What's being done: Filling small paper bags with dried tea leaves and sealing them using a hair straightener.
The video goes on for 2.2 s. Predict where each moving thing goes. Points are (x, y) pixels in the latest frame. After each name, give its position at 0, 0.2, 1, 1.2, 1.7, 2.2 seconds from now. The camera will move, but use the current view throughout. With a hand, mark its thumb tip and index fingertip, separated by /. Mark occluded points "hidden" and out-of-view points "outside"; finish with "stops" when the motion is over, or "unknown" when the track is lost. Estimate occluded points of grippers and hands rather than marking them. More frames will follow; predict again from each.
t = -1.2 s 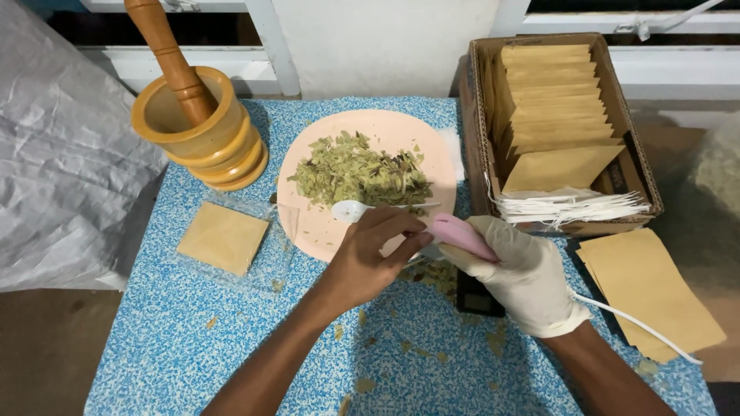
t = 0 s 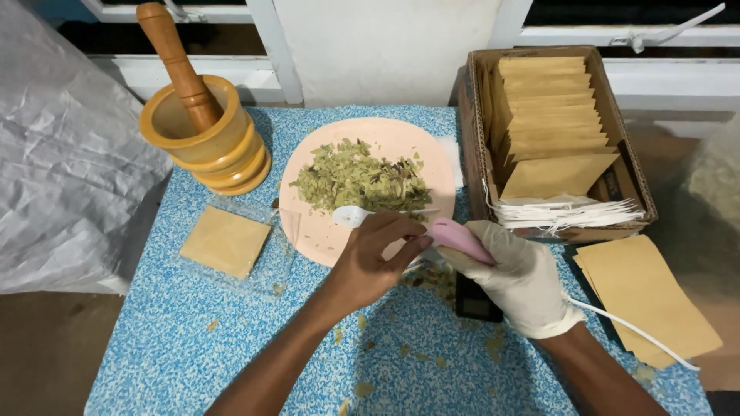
right hand: (435, 255)/(452, 228) (437, 257)/(456, 230) (438, 255)/(457, 236) (433, 254)/(455, 235) (449, 260)/(452, 231) (447, 260)/(449, 230)

